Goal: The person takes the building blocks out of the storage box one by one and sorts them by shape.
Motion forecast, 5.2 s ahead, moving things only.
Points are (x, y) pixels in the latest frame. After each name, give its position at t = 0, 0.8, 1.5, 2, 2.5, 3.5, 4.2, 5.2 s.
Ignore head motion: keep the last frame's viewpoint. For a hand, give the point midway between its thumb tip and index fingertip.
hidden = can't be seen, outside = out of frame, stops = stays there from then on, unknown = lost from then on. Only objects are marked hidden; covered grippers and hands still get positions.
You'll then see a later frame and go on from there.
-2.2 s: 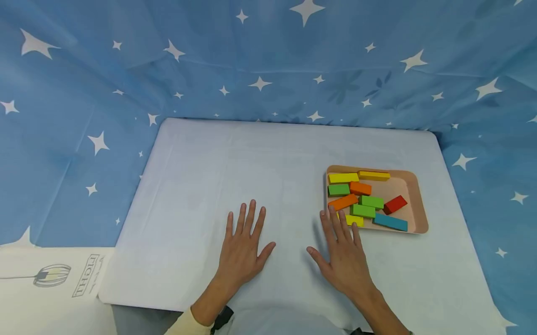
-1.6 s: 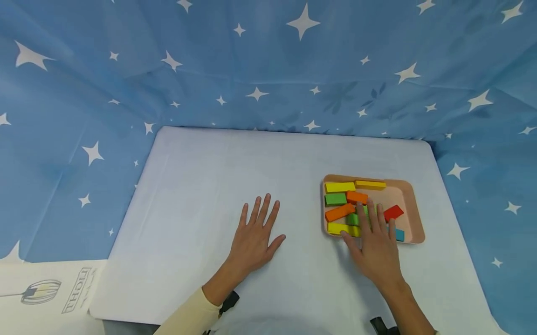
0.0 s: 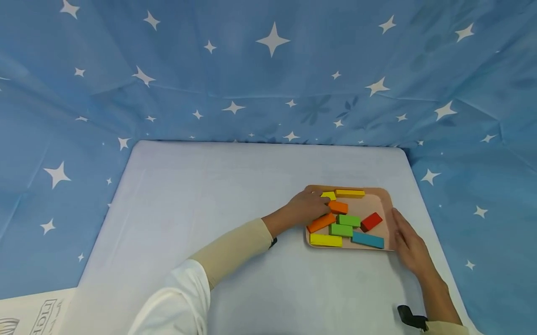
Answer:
short green block: hidden hidden (303, 195) (231, 184) (220, 186) stops
left hand: (329, 215) (328, 216) (312, 196) (239, 185) (228, 186) (224, 184) (272, 186) (355, 214)

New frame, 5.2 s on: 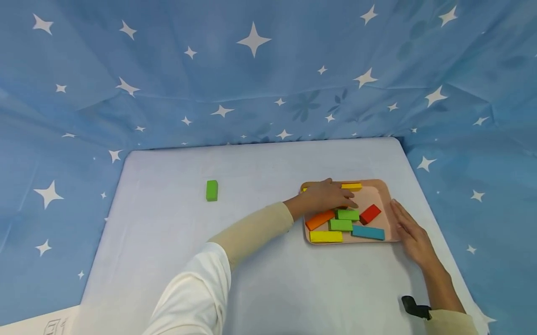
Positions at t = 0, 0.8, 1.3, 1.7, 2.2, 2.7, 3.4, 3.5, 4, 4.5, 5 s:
short orange block: hidden (326, 190) (263, 179) (235, 179) (230, 188) (229, 188) (226, 188) stops
left hand: (352, 209) (336, 189) (272, 179) (244, 179) (237, 187) (237, 188) (242, 180) (250, 179) (311, 198) (353, 233) (351, 236)

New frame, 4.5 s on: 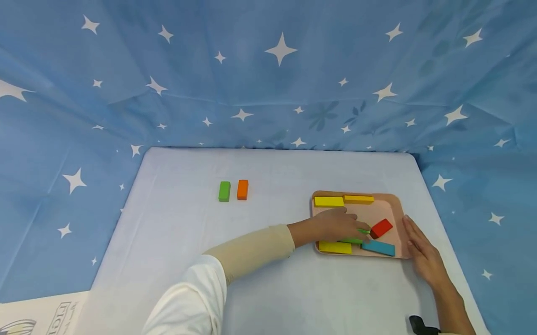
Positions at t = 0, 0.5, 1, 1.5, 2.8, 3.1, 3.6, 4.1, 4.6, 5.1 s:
short green block: (352, 241) (347, 233) (340, 225) (333, 215) (265, 188) (262, 188) (262, 189) (261, 190) (263, 186) (263, 186)
left hand: (364, 244) (362, 248) (364, 244) (343, 215) (272, 188) (269, 189) (269, 189) (271, 186) (297, 191) (342, 213)

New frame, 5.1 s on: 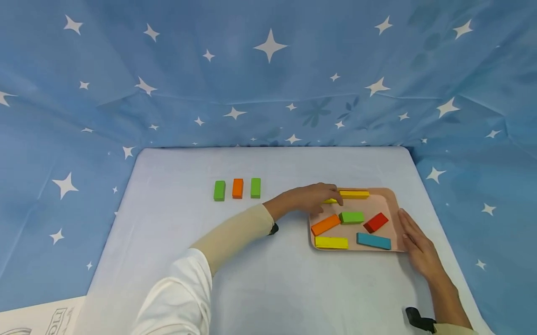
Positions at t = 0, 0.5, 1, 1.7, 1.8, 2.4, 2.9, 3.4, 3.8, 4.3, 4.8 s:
short green block: (352, 218) (352, 218) (353, 219) (347, 210) (341, 206) (300, 181) (279, 184) (276, 187) stops
left hand: (337, 209) (358, 221) (360, 224) (355, 213) (351, 210) (308, 183) (286, 184) (282, 188) stops

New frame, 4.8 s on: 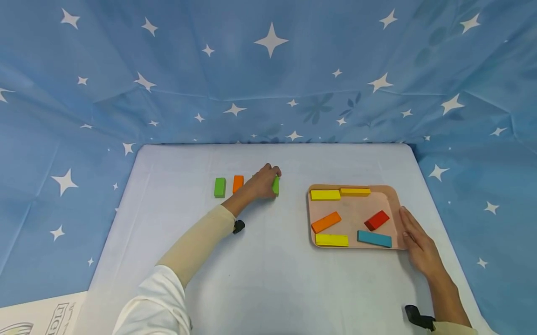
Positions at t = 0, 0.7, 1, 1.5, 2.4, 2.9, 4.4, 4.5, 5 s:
short red block: (377, 221) (377, 221) (377, 221) (377, 221) (376, 223) (359, 201) (292, 186) stops
left hand: (283, 186) (324, 187) (356, 204) (387, 223) (386, 225) (367, 202) (300, 186) stops

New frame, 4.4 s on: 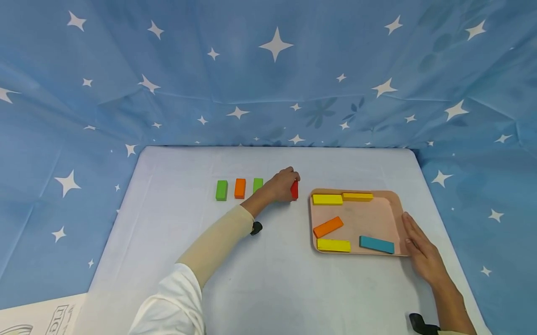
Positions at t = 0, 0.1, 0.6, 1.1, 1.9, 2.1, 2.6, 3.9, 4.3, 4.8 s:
long orange block: (328, 227) (328, 227) (328, 227) (328, 227) hidden hidden hidden (262, 210) (225, 218) (217, 227)
left hand: (302, 189) (301, 189) (301, 188) (315, 186) (342, 233) (340, 234) (341, 232) (270, 209) (232, 218) (224, 227)

